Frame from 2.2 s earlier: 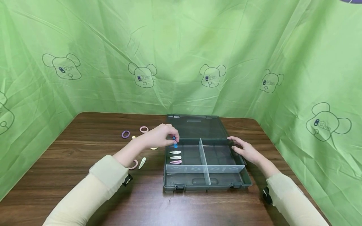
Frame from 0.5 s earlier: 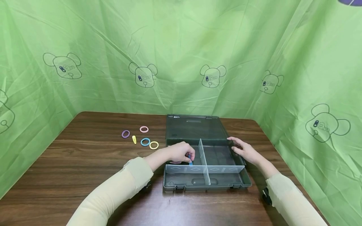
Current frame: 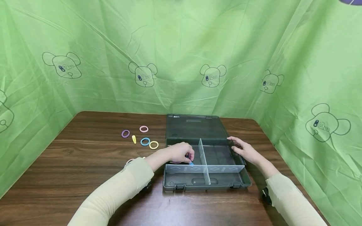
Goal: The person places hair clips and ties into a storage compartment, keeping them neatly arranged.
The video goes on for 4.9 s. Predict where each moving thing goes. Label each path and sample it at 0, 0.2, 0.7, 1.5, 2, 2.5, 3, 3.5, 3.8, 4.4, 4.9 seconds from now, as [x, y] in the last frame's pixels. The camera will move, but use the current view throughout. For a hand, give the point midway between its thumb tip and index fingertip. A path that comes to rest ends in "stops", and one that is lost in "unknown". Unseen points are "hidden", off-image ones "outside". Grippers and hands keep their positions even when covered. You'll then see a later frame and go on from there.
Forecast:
left hand: [190, 164] [190, 164] [191, 164] [193, 163] [188, 158] [175, 152] [157, 150] [146, 152] [143, 155] [139, 160] [140, 161]

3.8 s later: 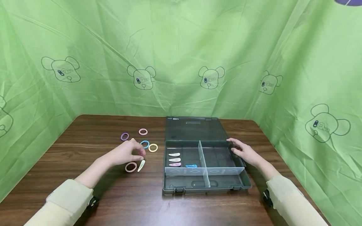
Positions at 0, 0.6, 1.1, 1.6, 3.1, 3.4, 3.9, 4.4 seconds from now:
white hair clip: [141, 166] [141, 165] [141, 166] [142, 165] [145, 157] [148, 153] [158, 147] [170, 145]
left hand: [142, 158] [138, 163] [139, 164] [140, 165] [146, 156] [148, 151] [158, 146] [170, 144]

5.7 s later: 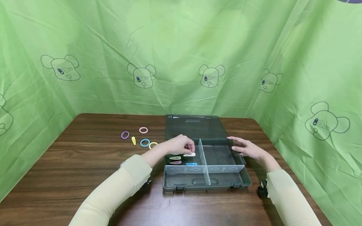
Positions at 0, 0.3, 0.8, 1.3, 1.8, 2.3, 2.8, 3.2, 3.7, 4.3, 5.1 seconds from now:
left hand: [191, 154] [192, 157] [193, 159] [193, 160] [194, 159] [193, 155] [181, 149] [161, 140] [142, 134] [133, 134] [131, 139]

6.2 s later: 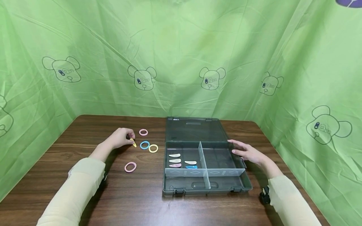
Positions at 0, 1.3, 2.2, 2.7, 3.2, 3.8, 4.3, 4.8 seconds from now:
yellow hair clip: [134, 143] [138, 139] [154, 136] [169, 139] [178, 141] [189, 147] [192, 154] [192, 157]
left hand: [131, 142] [135, 139] [151, 136] [166, 139] [176, 141] [187, 148] [190, 154] [189, 158]

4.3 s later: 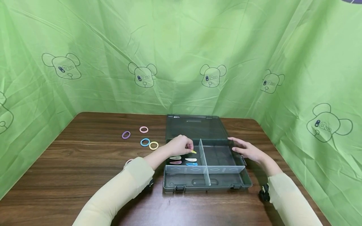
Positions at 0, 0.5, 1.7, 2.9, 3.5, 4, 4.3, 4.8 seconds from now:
left hand: [190, 152] [190, 156] [190, 156] [187, 149] [167, 145] [146, 149] [137, 153] [134, 156]

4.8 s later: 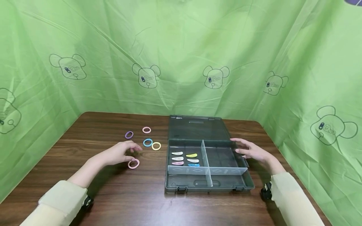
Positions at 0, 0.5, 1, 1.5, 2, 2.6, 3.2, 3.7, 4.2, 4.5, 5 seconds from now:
pink hair tie: [134, 164] [133, 163] [133, 164] [135, 164] [137, 157] [154, 149] [172, 142] [187, 139] [200, 141] [207, 143] [212, 146]
left hand: [136, 156] [135, 162] [134, 163] [136, 162] [139, 155] [155, 147] [172, 138] [189, 137] [203, 138] [210, 140] [213, 144]

